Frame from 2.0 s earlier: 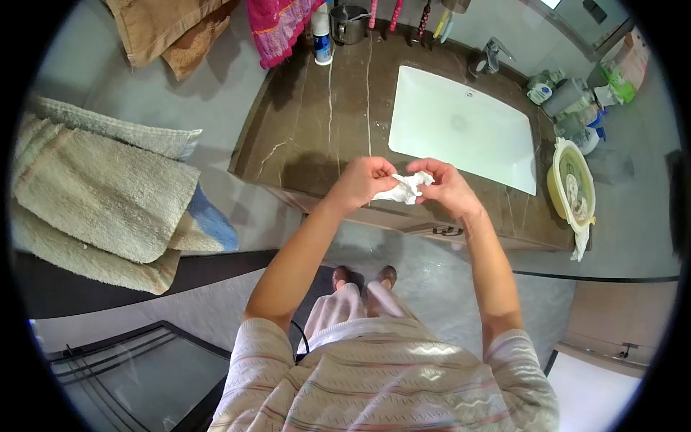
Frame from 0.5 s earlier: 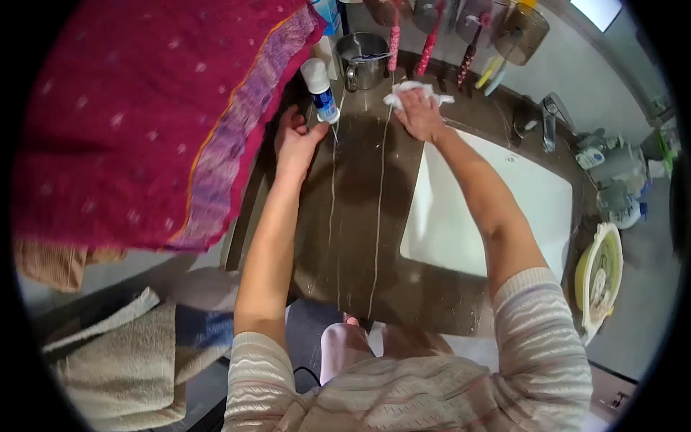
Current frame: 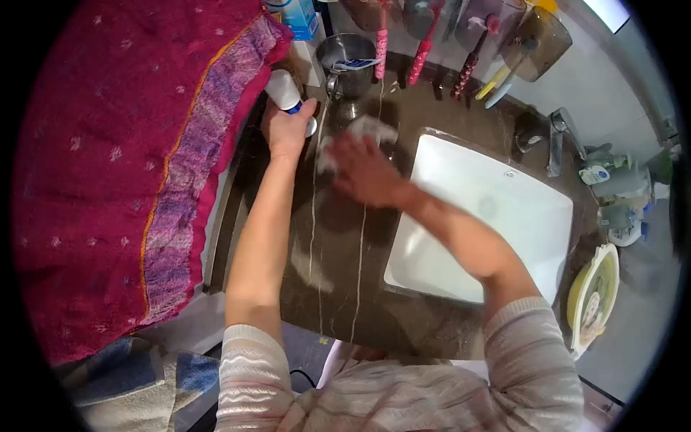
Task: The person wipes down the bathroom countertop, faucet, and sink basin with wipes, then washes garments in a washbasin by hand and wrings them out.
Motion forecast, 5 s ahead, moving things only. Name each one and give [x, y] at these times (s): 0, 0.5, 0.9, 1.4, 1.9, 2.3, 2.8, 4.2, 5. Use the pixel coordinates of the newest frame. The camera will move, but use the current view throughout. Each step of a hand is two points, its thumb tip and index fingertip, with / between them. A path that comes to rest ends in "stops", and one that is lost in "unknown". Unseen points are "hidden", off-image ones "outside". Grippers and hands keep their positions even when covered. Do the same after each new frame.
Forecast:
white cleaning wipe: [362, 134] [399, 102] [409, 115] [387, 172] [383, 181] [386, 196] [393, 202] [440, 89] [476, 102]
blue bottle with white cap: [289, 100] [267, 119] [269, 127] stops
steel mug with toothpaste tube: [347, 66] [347, 66] [347, 66] [348, 115] [349, 142] [343, 139] [316, 150] [325, 165] [344, 55]
left hand: [315, 100]/[290, 96] [287, 108]/[246, 99] [332, 104]/[315, 91] [364, 167]/[372, 155] [348, 170]/[343, 161] [355, 174]/[348, 171] [338, 182]/[341, 181] [332, 207]/[340, 195] [350, 70]/[354, 64]
right hand: [336, 181]/[332, 147] [367, 135]/[370, 103] [387, 146]/[383, 121] [397, 181]/[394, 172] [385, 184]/[393, 173] [399, 162]/[396, 164] [349, 202]/[352, 179] [446, 106]/[441, 93] [462, 115]/[474, 101]

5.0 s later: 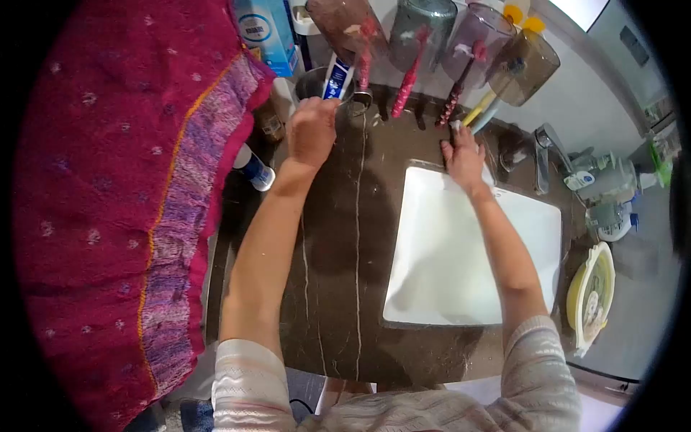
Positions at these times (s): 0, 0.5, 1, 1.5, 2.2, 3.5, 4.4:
white cleaning wipe: [458, 129] [358, 181] [339, 177] [299, 251] hidden [542, 308] [356, 339]
steel mug with toothpaste tube: [325, 92] [327, 97] [331, 105] stops
left hand: [332, 109]/[337, 102] [331, 112]/[334, 106] [293, 258]/[292, 247] [255, 352]/[253, 346] [268, 397]/[269, 394] [469, 406]/[476, 403] [389, 354]/[376, 330]
right hand: [445, 144]/[456, 127] [358, 220]/[357, 184] [319, 223]/[325, 180] [263, 287]/[259, 246] [368, 332]/[385, 304] [560, 300]/[550, 295] [547, 334]/[557, 322]

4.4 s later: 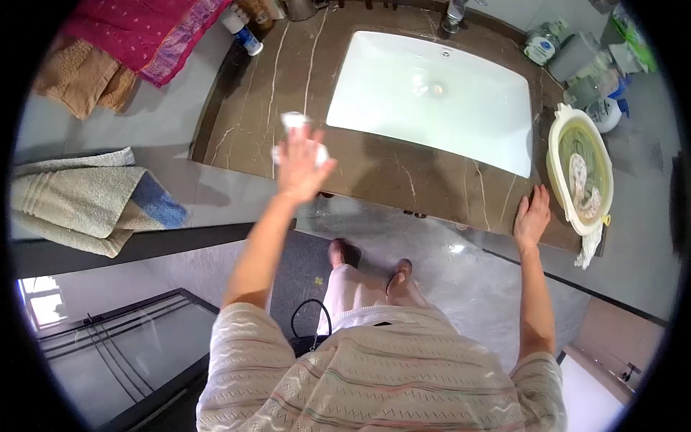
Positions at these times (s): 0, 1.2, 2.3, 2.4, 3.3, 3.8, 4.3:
white cleaning wipe: [297, 135] [323, 45] [449, 41] [458, 34] [529, 65] [548, 122] [484, 107]
left hand: [330, 161]/[316, 131] [339, 59]/[323, 43] [452, 51]/[448, 36] [458, 58]/[456, 42] [526, 80]/[528, 71] [542, 142]/[551, 131] [479, 110]/[485, 104]

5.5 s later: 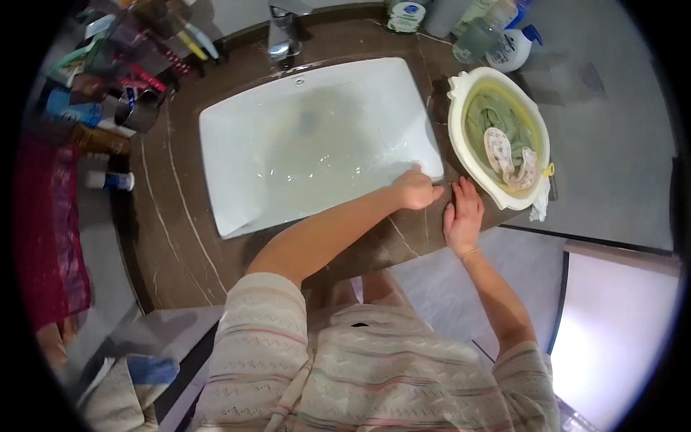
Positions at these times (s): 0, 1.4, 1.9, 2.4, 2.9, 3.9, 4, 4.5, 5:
white cleaning wipe: [419, 170] hidden [352, 110] [376, 64] [395, 30] [290, 97] [280, 105] [313, 124] [251, 80]
green hand soap pump bottle: [407, 13] [407, 13] [407, 13] outside outside [398, 6] stops
left hand: [442, 189]/[419, 187] [308, 172]/[316, 170] [346, 113]/[356, 105] [386, 78]/[392, 64] [427, 44]/[422, 34] [295, 89]/[295, 84] [279, 106]/[279, 104] [272, 148]/[275, 146] [257, 181]/[260, 174]
right hand: [451, 205]/[457, 183] [460, 205]/[453, 201] [443, 3]/outside outside outside outside [365, 34]/[357, 32] [313, 129]/[314, 125] [251, 79]/[251, 70]

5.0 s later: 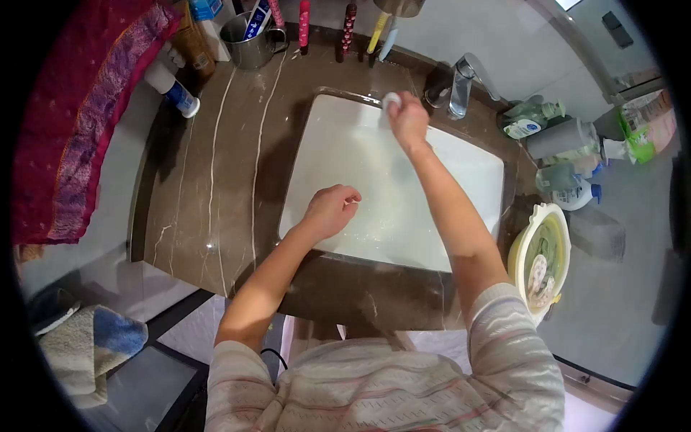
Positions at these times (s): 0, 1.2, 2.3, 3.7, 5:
white cleaning wipe: [391, 103] [320, 112] hidden hidden hidden
left hand: [353, 205]/[355, 198] [272, 176]/[269, 155] stops
right hand: [393, 102]/[397, 93] [317, 107]/[317, 111] [422, 215]/[420, 212] [440, 179]/[438, 179] [388, 162]/[383, 150]

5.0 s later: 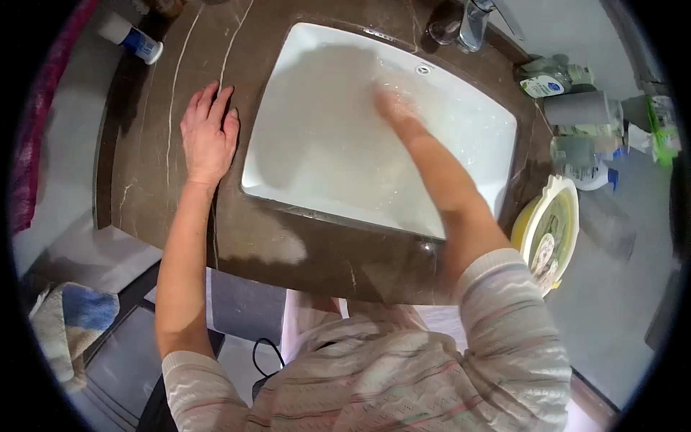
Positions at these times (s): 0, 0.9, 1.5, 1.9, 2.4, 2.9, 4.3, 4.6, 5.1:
white cleaning wipe: hidden [412, 87] [320, 51] [338, 92] hidden hidden [248, 183] [322, 201] [394, 216]
right hand: [382, 104]/[376, 91] [431, 70]/[411, 64] [323, 48]/[331, 46] [333, 89]/[339, 88] [313, 80]/[321, 82] [261, 125]/[267, 132] [260, 191]/[260, 189] [329, 206]/[323, 203] [403, 224]/[402, 224]

